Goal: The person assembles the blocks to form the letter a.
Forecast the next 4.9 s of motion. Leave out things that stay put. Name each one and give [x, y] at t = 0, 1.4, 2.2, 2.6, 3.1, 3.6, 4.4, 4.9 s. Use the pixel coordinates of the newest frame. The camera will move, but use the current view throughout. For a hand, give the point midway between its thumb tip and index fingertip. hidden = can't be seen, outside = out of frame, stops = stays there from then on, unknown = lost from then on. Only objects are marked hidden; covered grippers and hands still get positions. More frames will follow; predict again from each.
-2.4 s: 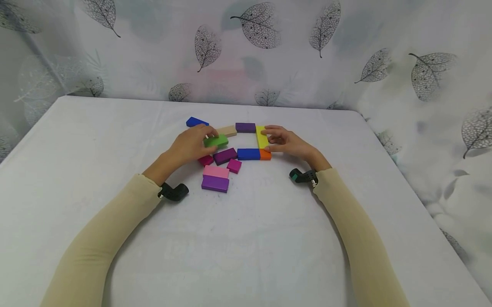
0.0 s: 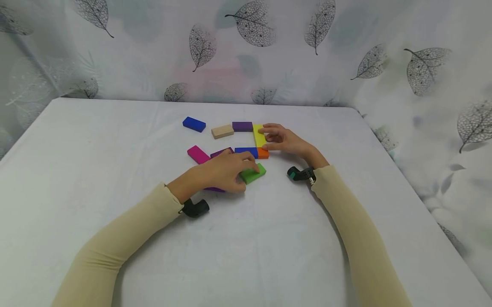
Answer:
green rectangular block: [253, 173] [267, 174] [268, 169] stops
left hand: [254, 179] [267, 178] [268, 174] [270, 171] [270, 170] [263, 169] [242, 164] [237, 167]

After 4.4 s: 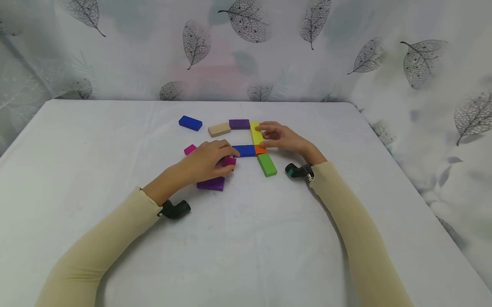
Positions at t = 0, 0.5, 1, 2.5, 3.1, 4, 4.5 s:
small magenta square block: [229, 162] [228, 163] [229, 164] [250, 176] [262, 183] stops
left hand: [238, 163] [234, 166] [235, 168] [253, 179] [264, 186] [268, 188] [259, 184]

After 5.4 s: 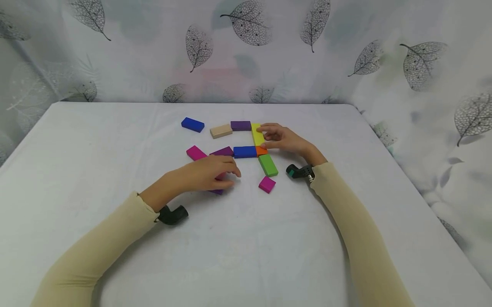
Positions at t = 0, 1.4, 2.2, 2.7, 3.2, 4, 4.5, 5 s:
bright violet rectangular block: [216, 191] [208, 190] [221, 194] [226, 192] [233, 193] [244, 193] [248, 193] [249, 193]
left hand: [237, 182] [216, 194] [228, 197] [233, 195] [240, 196] [252, 196] [255, 196] [256, 196]

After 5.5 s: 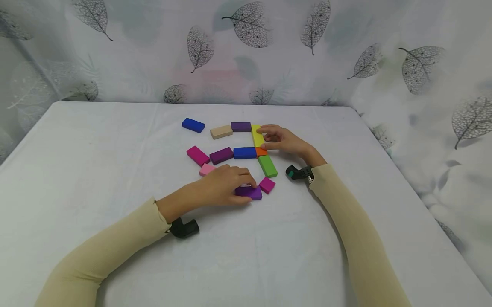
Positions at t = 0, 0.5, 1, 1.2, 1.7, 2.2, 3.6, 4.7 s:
light pink rectangular block: [208, 171] [208, 171] [208, 171] [208, 171] [214, 178] [218, 187] stops
left hand: [255, 196] [244, 193] [229, 188] [225, 186] [222, 180] [227, 192] [229, 191] [209, 161]

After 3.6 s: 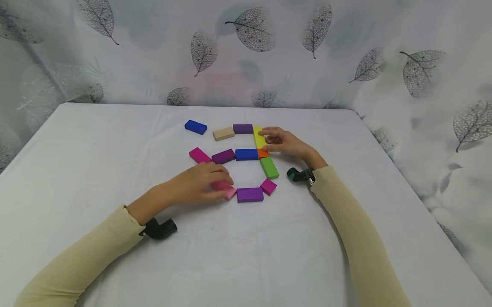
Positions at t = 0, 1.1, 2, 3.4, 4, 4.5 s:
long magenta rectangular block: [200, 156] [202, 158] [200, 156] [205, 168] [207, 170] [207, 171]
left hand: [231, 192] [211, 162] [205, 157] [208, 173] stops

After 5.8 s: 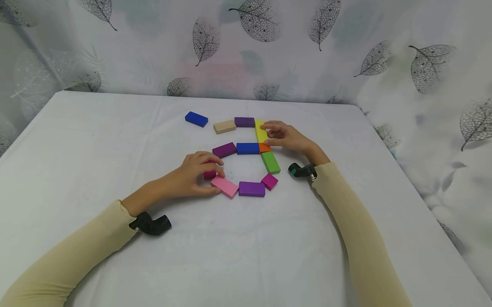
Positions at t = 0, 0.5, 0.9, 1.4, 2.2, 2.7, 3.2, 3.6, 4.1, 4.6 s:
left hand: [223, 186] [214, 164] [212, 168] [213, 164] [204, 144] [201, 127] [201, 122] [201, 123] [199, 124] [198, 127]

